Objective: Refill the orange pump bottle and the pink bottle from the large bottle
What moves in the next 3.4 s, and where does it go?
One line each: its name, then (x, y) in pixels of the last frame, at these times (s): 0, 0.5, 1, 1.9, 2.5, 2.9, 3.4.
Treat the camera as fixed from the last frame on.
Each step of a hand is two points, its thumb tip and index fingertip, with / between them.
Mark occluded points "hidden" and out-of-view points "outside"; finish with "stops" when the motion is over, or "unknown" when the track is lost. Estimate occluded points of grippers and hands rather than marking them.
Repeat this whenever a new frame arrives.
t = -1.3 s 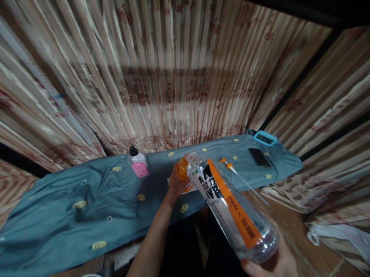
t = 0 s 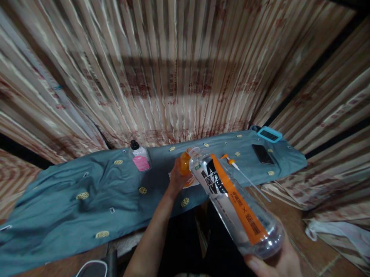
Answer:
right hand: (245, 239)/(253, 208) (245, 242)/(254, 208) (246, 243)/(253, 209) (247, 241)/(254, 207) (246, 242)/(254, 207) (249, 248)/(254, 205) (248, 240)/(254, 205)

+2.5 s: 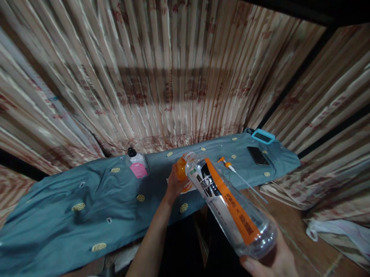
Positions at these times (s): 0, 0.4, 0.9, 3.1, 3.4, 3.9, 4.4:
large clear bottle with orange label: (230, 208) (230, 208) (231, 207) (227, 195) (211, 205) (155, 212) (130, 185)
left hand: (190, 175)/(183, 166) (191, 175)/(183, 167) (190, 176)/(183, 166) (192, 180)/(175, 159) (169, 200)/(157, 181) (156, 220)/(147, 212) (143, 192)/(126, 188)
right hand: (241, 244)/(249, 209) (244, 249)/(249, 207) (243, 242)/(249, 207) (256, 227)/(236, 208) (242, 233)/(223, 212) (174, 225)/(165, 222) (168, 233)/(165, 222)

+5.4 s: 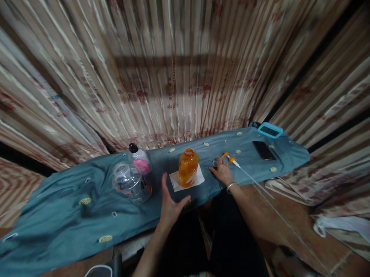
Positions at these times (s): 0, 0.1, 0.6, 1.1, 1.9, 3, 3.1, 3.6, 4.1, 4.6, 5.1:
orange pump head with white tube: (232, 160) (232, 160) (233, 154) (238, 148) (217, 97) (188, 150) stops
left hand: (186, 198)/(162, 177) (194, 185)/(171, 166) (194, 176)/(182, 166) stops
right hand: (211, 164)/(214, 158) (210, 165)/(213, 159) (227, 160)/(231, 155) (233, 146)/(233, 145) (214, 91)/(214, 90) (189, 155)/(187, 148) (188, 155)/(186, 148) (186, 155)/(186, 149) (185, 155)/(185, 147) stops

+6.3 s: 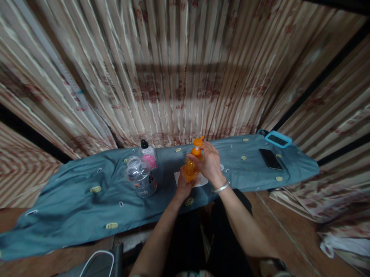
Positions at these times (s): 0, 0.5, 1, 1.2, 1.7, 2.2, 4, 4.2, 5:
small white round cap: (222, 167) (222, 167) (222, 167) (222, 167) (222, 167) (220, 167) (126, 162) (127, 159) (218, 177)
right hand: (190, 153)/(194, 144) (190, 153)/(193, 145) (189, 154)/(192, 148) (189, 154)/(193, 148) (194, 162)/(200, 152) (216, 166)/(220, 162) (130, 169)/(128, 162) (134, 169)/(129, 160) (214, 175)/(216, 171)

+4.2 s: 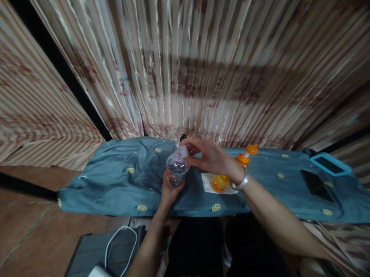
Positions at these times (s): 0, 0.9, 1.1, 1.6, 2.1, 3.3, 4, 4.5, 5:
orange translucent bottle: (223, 180) (223, 180) (223, 180) (226, 171) (223, 170) (214, 168) (217, 171) (218, 164) (223, 167)
orange pump head with white tube: (245, 158) (245, 158) (245, 158) (242, 154) (239, 154) (229, 146) (236, 153) (236, 149) (237, 154)
small white round cap: (182, 148) (249, 188) (254, 188) stops
white paper tissue: (218, 184) (218, 184) (218, 184) (218, 184) (220, 181) (241, 155) (241, 161) (234, 166) (231, 173)
right hand: (182, 160)/(178, 150) (244, 185)/(246, 180) (246, 180)/(251, 169) (230, 172)/(241, 158) (226, 175)/(228, 170) (236, 163)/(235, 152) (233, 166)/(236, 156) (234, 171)/(249, 157) (229, 171)/(238, 162)

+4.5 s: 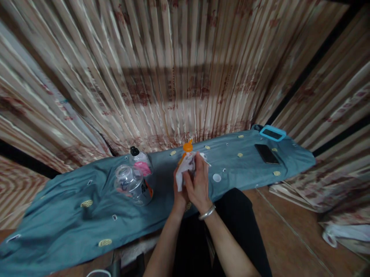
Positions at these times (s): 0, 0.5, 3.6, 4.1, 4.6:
orange translucent bottle: (184, 165) (189, 167) (177, 177) (174, 171) (184, 167)
orange pump head with white tube: (188, 148) (192, 154) (169, 156) (168, 148) (185, 153)
white paper tissue: (186, 167) (190, 171) hidden (185, 197) (205, 160)
left hand: (186, 174)/(184, 166) (195, 194)/(188, 176) (184, 178)/(167, 164) (186, 172)/(165, 158) (196, 175)/(177, 161)

